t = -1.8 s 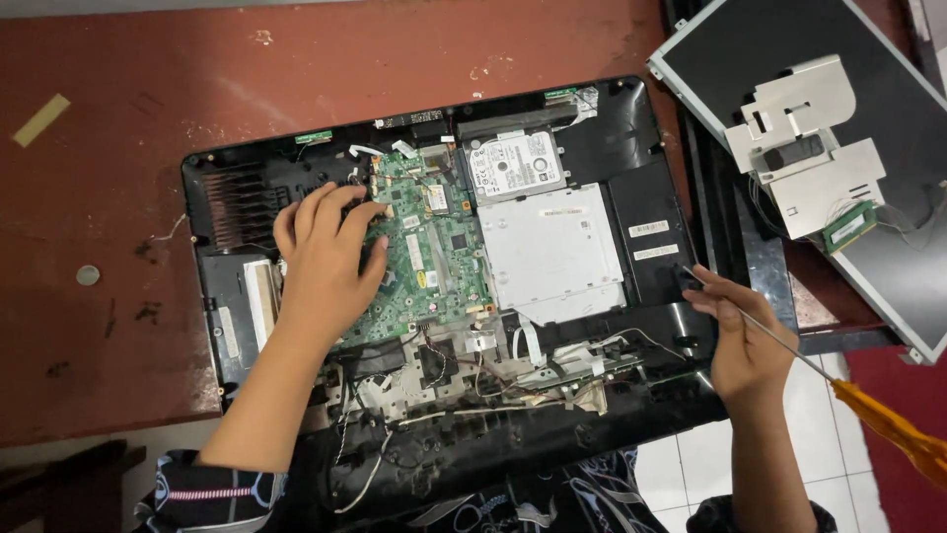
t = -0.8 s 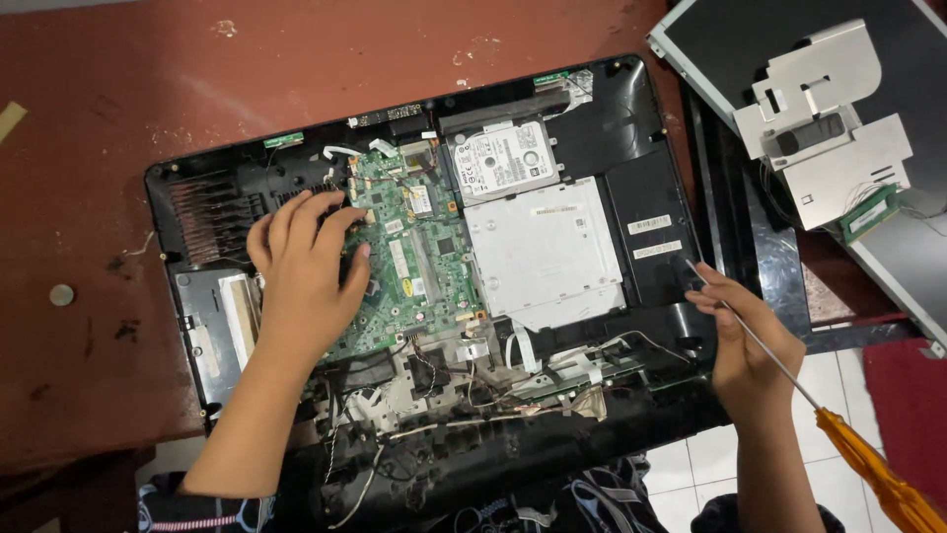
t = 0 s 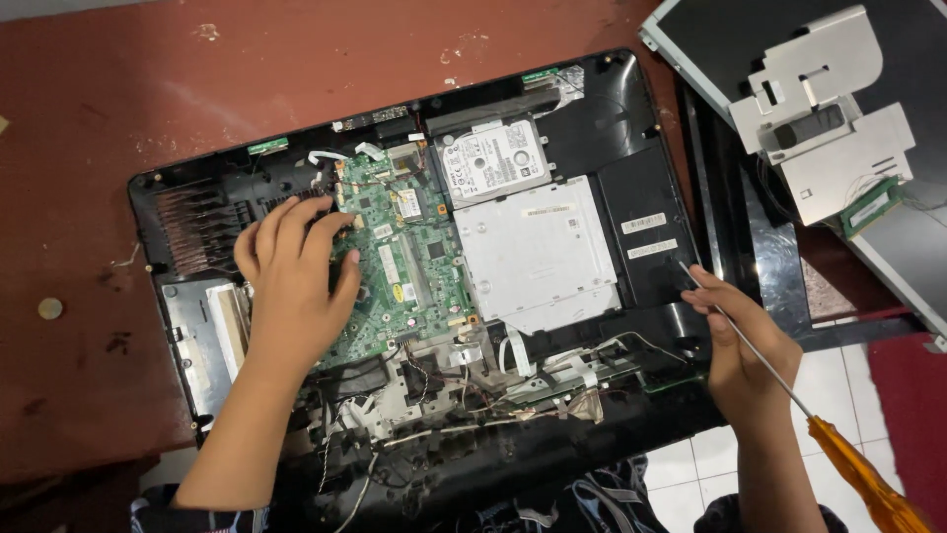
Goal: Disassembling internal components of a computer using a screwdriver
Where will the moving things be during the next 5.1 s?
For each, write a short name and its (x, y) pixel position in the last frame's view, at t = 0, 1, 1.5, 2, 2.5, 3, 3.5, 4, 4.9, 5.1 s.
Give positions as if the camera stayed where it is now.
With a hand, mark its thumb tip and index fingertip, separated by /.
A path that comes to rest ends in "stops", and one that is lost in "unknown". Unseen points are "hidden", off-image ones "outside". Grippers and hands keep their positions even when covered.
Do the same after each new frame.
orange-handled screwdriver: (812, 420) (870, 411) (894, 431) outside outside (532, 59) (542, 54) (491, 67) outside outside
hard drive with white label: (493, 160) (493, 160) (493, 160) (493, 160) (493, 160) (496, 167) (493, 165) (498, 161) (559, 130) (611, 80)
left hand: (348, 256)/(349, 225) (353, 258)/(353, 223) (353, 256)/(354, 224) (391, 233)/(402, 191) (462, 120)/(443, 104) (468, 122)/(445, 109) (461, 112)/(434, 105) (470, 112)/(443, 102) (472, 112)/(448, 100) (473, 111)/(449, 97)
right hand: (720, 309)/(695, 292) (741, 317)/(709, 307) (771, 315)/(737, 307) (788, 236)/(746, 234) (609, 89)/(576, 123) (548, 143)/(539, 143) (551, 129)/(555, 176) (524, 144)/(525, 161) (599, 114)/(594, 122) (659, 60)/(651, 73)

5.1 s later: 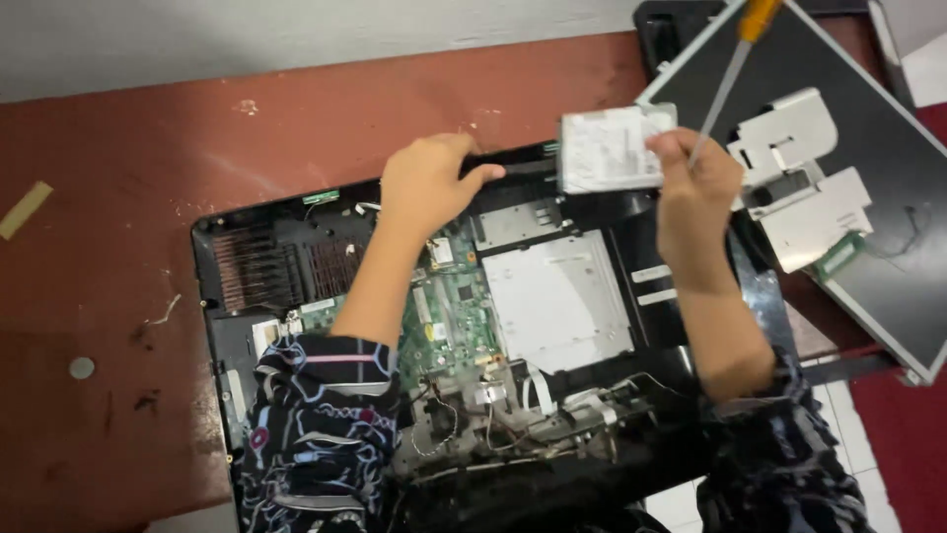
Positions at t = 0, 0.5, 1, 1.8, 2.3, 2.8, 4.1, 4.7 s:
orange-handled screwdriver: (744, 44) (756, 138) (771, 288) (945, 174) (631, 254) (589, 261) (651, 238) (676, 224)
hard drive with white label: (616, 148) (586, 241) (669, 368) (863, 223) (868, 215) stops
left hand: (499, 172)/(477, 160) (565, 251)/(542, 215) (659, 400)/(630, 349) (549, 281)/(536, 255) unknown
right hand: (657, 134)/(651, 144) (705, 261)/(672, 219) (733, 383)/(689, 366) (922, 244)/(927, 227) (657, 326)/(644, 322) (632, 319)/(631, 304) (685, 312)/(669, 307) (688, 300)/(674, 301)

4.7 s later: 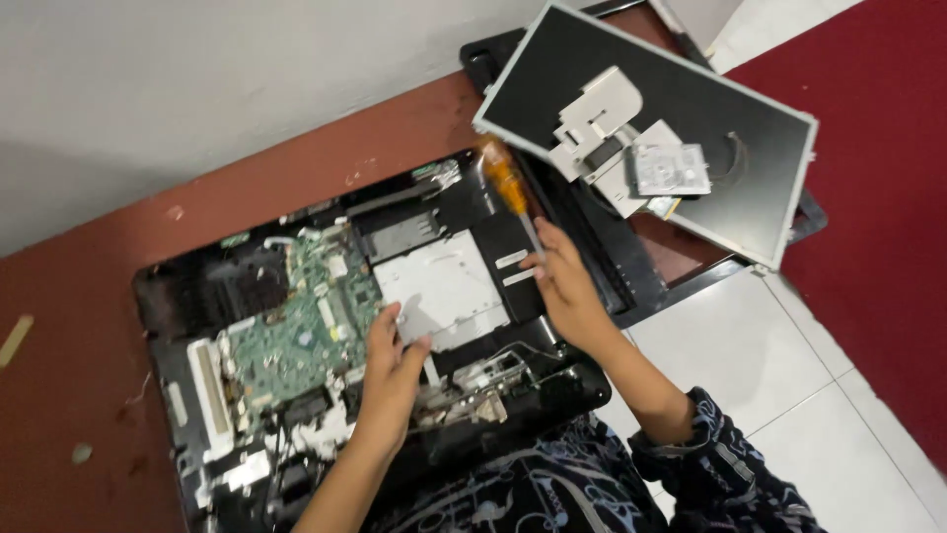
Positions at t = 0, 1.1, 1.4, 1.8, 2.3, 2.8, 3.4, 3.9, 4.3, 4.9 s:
orange-handled screwdriver: (519, 209) (560, 203) (567, 195) (560, 191) (563, 191) (680, 173) (769, 87) (622, 86) (531, 184) (492, 334)
silver optical drive: (442, 292) (458, 287) (466, 286) (477, 283) (484, 282) (586, 247) (633, 162) (497, 231) (437, 318) (422, 423)
open black computer chassis: (363, 338) (390, 338) (380, 343) (374, 334) (380, 333) (370, 334) (361, 335) stops
left hand: (423, 337)/(394, 306) (475, 322)/(461, 291) (486, 351)/(477, 318) (481, 360)/(465, 349) (464, 354)/(452, 348) (460, 355)/(447, 356) (462, 350)/(452, 348) (437, 265)/(418, 239) (391, 373)/(345, 354) (364, 498)/(334, 445)
right hand: (539, 269)/(531, 272) (549, 266)/(547, 253) (548, 262)/(547, 253) (551, 260)/(554, 260) (555, 260)/(562, 260) (649, 238)/(660, 239) (711, 158)/(727, 168) (592, 193)/(624, 207) (530, 286)/(517, 243) (522, 427)/(497, 393)

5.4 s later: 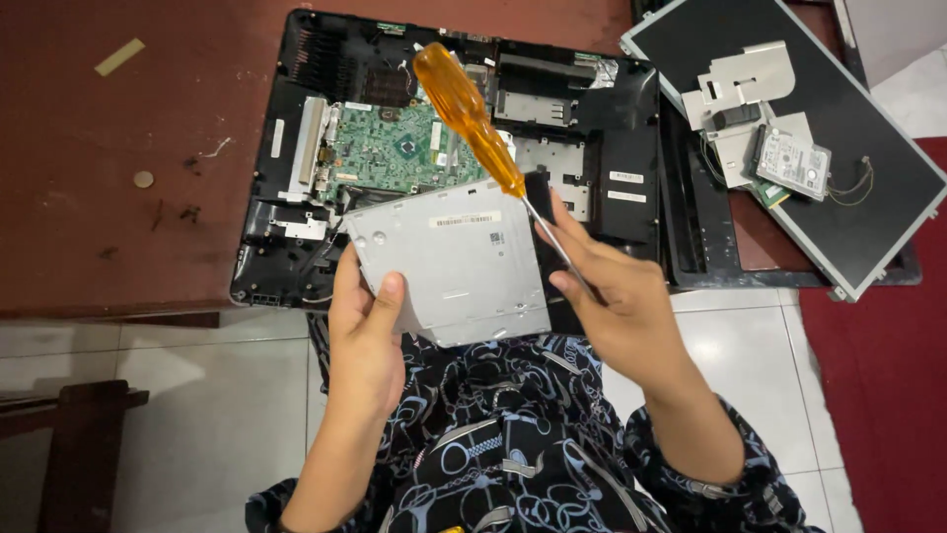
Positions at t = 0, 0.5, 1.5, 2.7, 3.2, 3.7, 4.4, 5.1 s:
orange-handled screwdriver: (515, 188) (546, 190) (622, 182) (894, 129) (689, 198) (669, 184) (785, 215) (562, 214)
silver optical drive: (451, 262) (459, 262) (510, 258) (778, 152) (807, 241) stops
open black computer chassis: (451, 166) (451, 166) (451, 166) (451, 166) (451, 166) (452, 191) (451, 187) (461, 186)
left hand: (393, 276)/(375, 231) (399, 285)/(381, 242) (477, 240)/(454, 217) unknown
right hand: (553, 273)/(545, 223) (566, 267)/(560, 221) (626, 257)/(614, 225) (844, 176)/(866, 150) (683, 275)/(677, 232) (655, 269)/(649, 231) (684, 271)/(692, 249) (590, 253)/(585, 238)

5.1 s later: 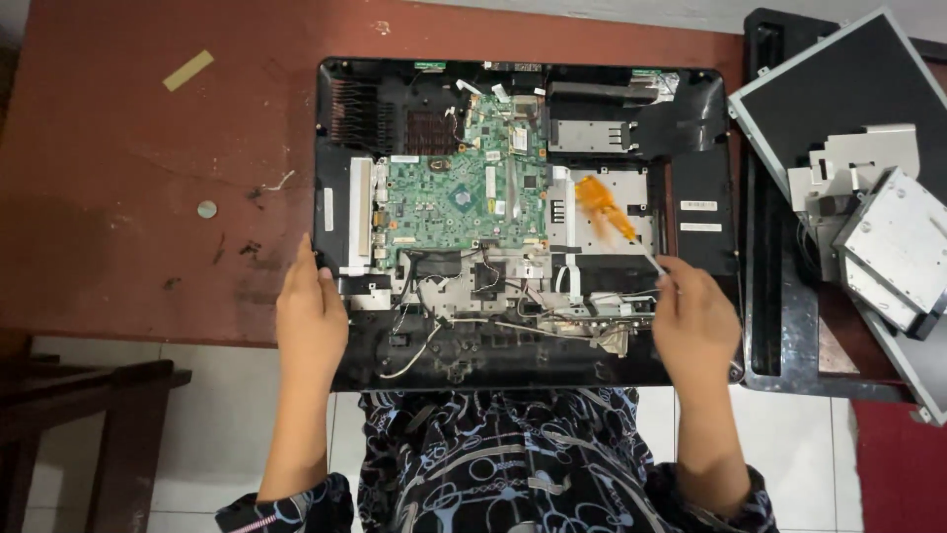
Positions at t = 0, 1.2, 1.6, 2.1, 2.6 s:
orange-handled screwdriver: (633, 238) (604, 204) (604, 209) (615, 207) (631, 206)
small wireless card: (519, 139) (517, 129) (503, 119) (182, 202) (169, 189)
open black computer chassis: (525, 222) (520, 203) stops
left hand: (321, 274)/(305, 239) (508, 139)/(497, 143) (491, 128)/(484, 138) (190, 217)/(188, 224) (156, 233)/(157, 240)
right hand: (669, 279)/(662, 263) (639, 250)/(626, 230) (639, 250)/(628, 229) (648, 248)/(639, 229) (655, 245)/(650, 227)

